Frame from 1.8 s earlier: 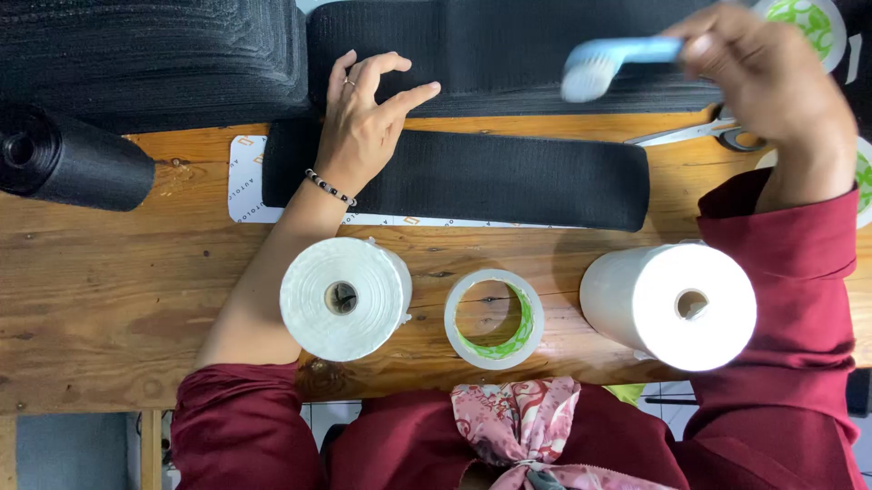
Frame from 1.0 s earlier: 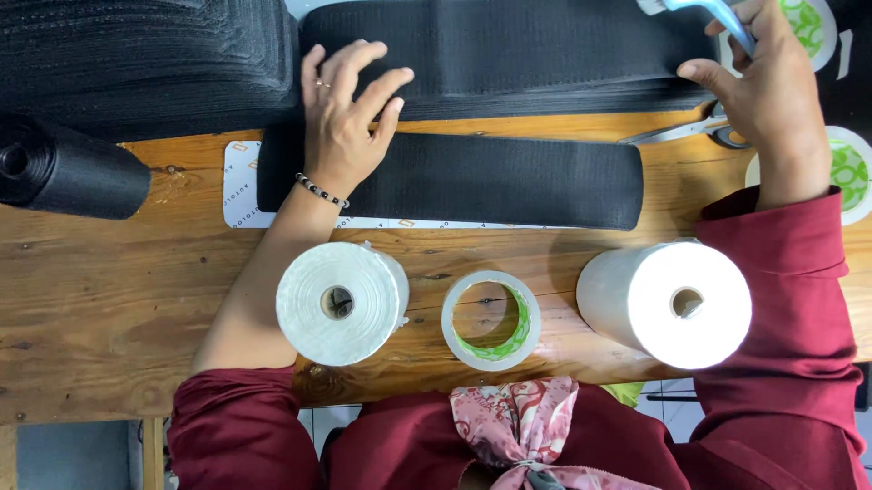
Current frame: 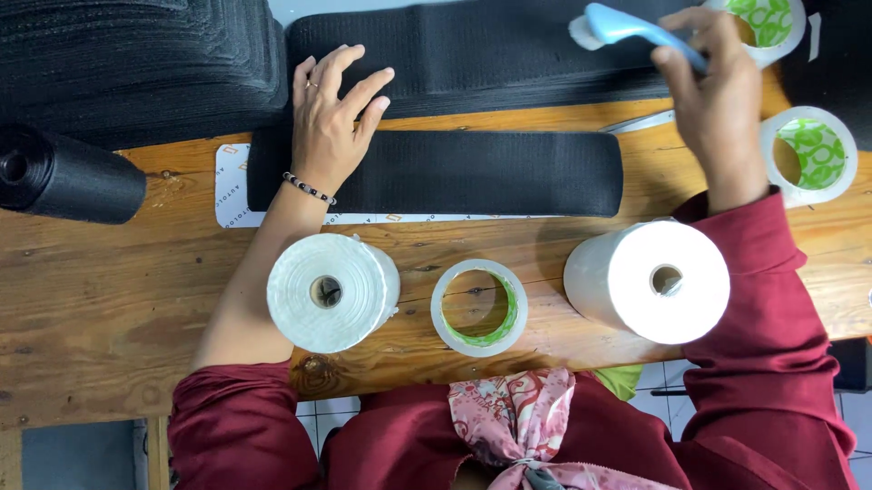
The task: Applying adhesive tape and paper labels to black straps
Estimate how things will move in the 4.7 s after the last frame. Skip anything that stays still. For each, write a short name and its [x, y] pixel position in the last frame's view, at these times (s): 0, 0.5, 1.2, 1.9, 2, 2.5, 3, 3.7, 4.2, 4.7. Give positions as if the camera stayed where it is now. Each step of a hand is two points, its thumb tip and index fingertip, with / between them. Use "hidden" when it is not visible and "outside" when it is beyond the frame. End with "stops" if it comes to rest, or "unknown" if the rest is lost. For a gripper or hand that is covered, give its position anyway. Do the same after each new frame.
light blue brush: [643, 30] [659, 35] [640, 17] [636, 25] [635, 23] [613, 60] [678, 17] [578, 15] [595, 17] [616, 63]
right hand: [656, 45]/[684, 48] [689, 46]/[680, 41] [666, 24]/[676, 41] [672, 28]/[664, 29] [659, 36]/[661, 17] [645, 59]/[636, 52] [679, 24]/[667, 37] [596, 38]/[599, 9] [617, 31]/[615, 27] [651, 74]/[636, 60]

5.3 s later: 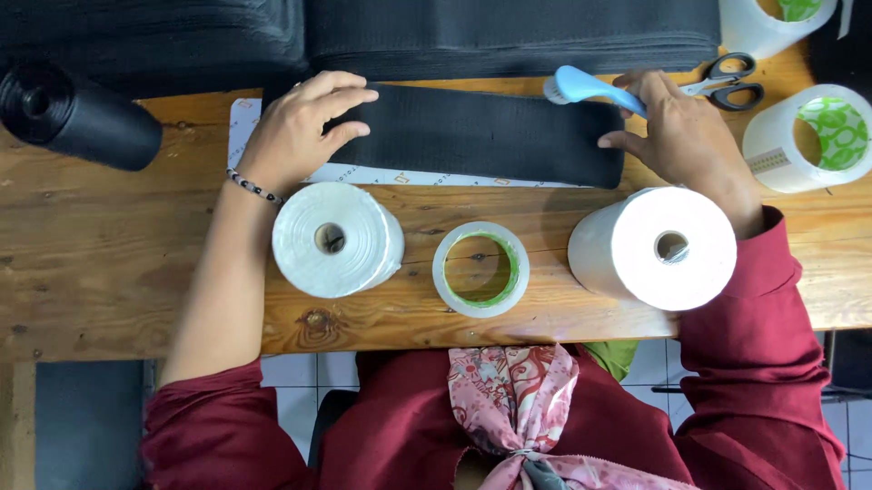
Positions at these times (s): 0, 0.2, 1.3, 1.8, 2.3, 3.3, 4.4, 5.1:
light blue brush: [599, 90] [598, 96] [859, 27] outside outside outside outside outside
plain black strap: [450, 132] [446, 138] [520, 109] [554, 37] outside [536, 12] [523, 8] [523, 12]
left hand: [366, 126]/[375, 95] [363, 144]/[367, 91] [332, 114]/[300, 104] [304, 32]/[314, 41] outside [411, 60]/outside [413, 51]/outside [410, 50]/[405, 9]
right hand: [604, 142]/[632, 99] [601, 155]/[639, 117] [742, 59]/[825, 71] outside/[856, 19] outside outside [647, 42]/outside [635, 33]/outside

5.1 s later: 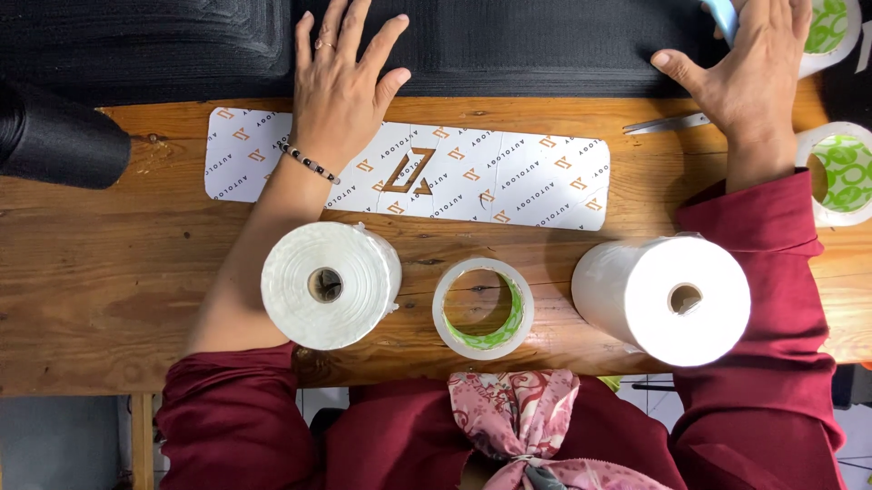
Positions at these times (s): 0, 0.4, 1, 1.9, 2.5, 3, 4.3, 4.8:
light blue brush: [725, 16] [724, 9] [643, 26] [537, 71] [674, 15] [702, 6] [695, 148] [695, 148]
large white plastic roll: [662, 298] [662, 298] [662, 298] [662, 298] [662, 298] [662, 298] [662, 298] [663, 260]
left hand: [407, 66]/[402, 20] [412, 68]/[410, 24] [406, 50]/[400, 41] [402, 58]/[427, 32] [405, 49]/[419, 53] [408, 66]/[409, 46] [409, 70]/[410, 44] [411, 69]/[419, 42]
right hand: [647, 55]/outside [687, 38]/[726, 4] [650, 49]/[659, 38] [560, 85]/[547, 55] [713, 32]/[700, 2] [728, 27]/[711, 20] [829, 391]/[758, 301] [649, 323]/[687, 243]

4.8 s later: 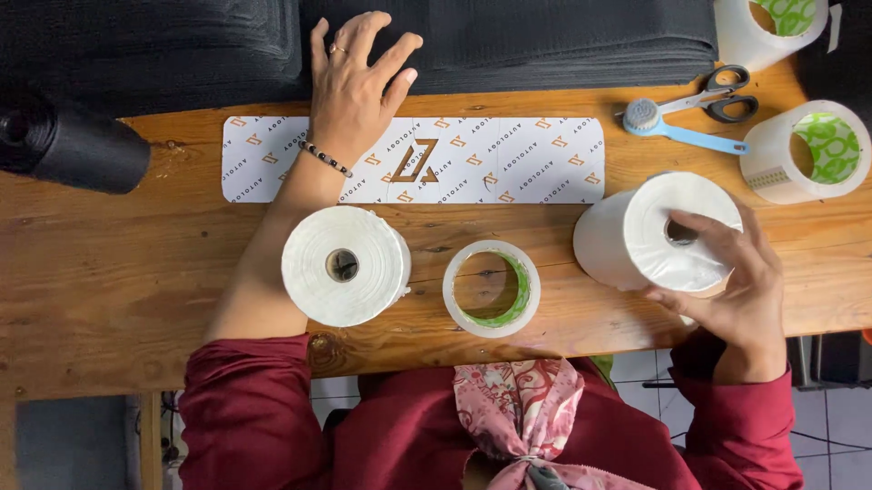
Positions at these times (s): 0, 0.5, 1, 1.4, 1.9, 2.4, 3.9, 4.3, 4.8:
large white plastic roll: [658, 234] [718, 23] outside outside stops
smaller white plastic roll: [345, 265] [345, 265] [345, 265] [345, 265] [345, 265] [345, 265] [345, 265] [356, 262] [410, 44]
wide clear tape roll: [805, 152] [805, 152] [805, 152] [805, 152] [792, 155] [787, 115] [528, 8] stops
left hand: [411, 70]/[417, 45] [413, 67]/[421, 43] [413, 66]/[417, 43] [411, 66]/[415, 41] [401, 62]/[403, 44] [400, 66]/[399, 49] [273, 270]/[284, 153] [375, 315]/[305, 231] [446, 90]/outside
right hand: [650, 296]/[680, 217] [716, 43]/outside outside [753, 15]/outside [767, 145]/[811, 104] [802, 128]/[806, 123] [489, 118]/[479, 87] [499, 178]/[481, 166] [507, 176]/[486, 169]

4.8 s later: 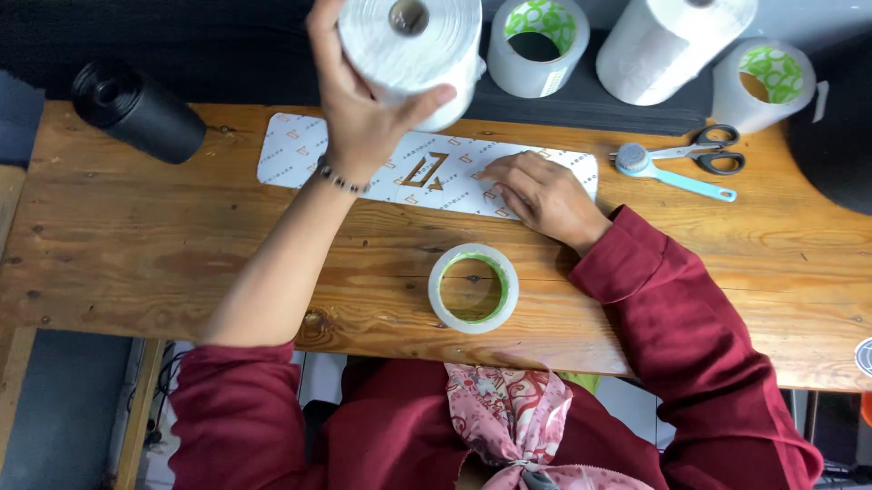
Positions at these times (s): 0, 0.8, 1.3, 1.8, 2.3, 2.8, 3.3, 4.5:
smaller white plastic roll: [413, 48] [405, 32] [389, 68] [389, 68] [389, 68] hidden hidden hidden
black strap with white printed label: [426, 170] [426, 170] [426, 170] [426, 170] [428, 172] [427, 160] [430, 152] [436, 180]
left hand: [445, 95]/outside [427, 39]/outside [436, 165]/[445, 144] [424, 174]/[423, 134] [424, 178]/[416, 121] [409, 135]/[407, 137] [418, 143]/[414, 137] [423, 159]/[425, 147]
right hand: [499, 187]/[482, 178] [503, 187]/[483, 185] [517, 164]/[503, 154] [515, 176]/[520, 130] [529, 188]/[531, 131] [550, 152]/[544, 152] [548, 148]/[539, 147] [524, 179]/[523, 182]

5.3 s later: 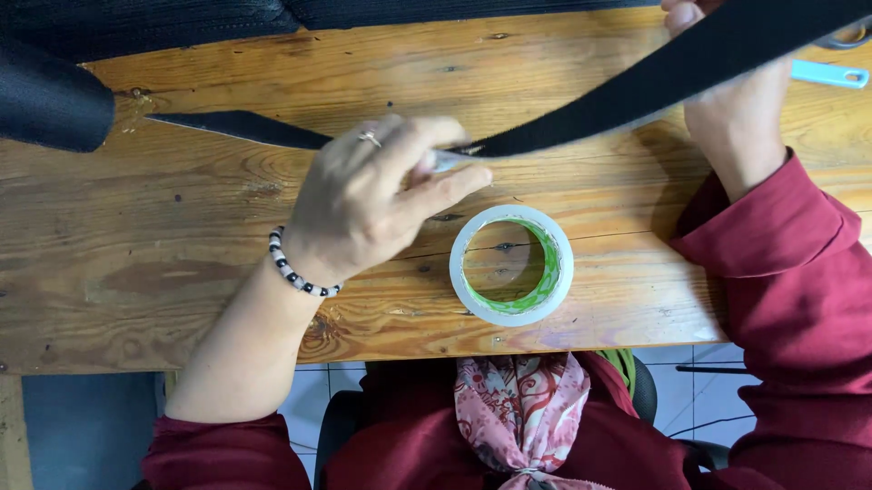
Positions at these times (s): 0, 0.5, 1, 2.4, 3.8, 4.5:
light blue brush: [811, 72] [811, 72] [745, 41] [573, 218] [444, 95] [584, 99]
narrow clear tape roll: [511, 265] [514, 264] [467, 198] [374, 109] [355, 116] [379, 122]
black strap with white printed label: [461, 152] [479, 165] [427, 129] [257, 39] hidden [178, 145]
left hand: [450, 160]/[488, 164] [504, 239]/[496, 202] [463, 152]/[454, 141] [330, 82]/[323, 32] [283, 72]/[262, 37] [333, 97]/[326, 45]

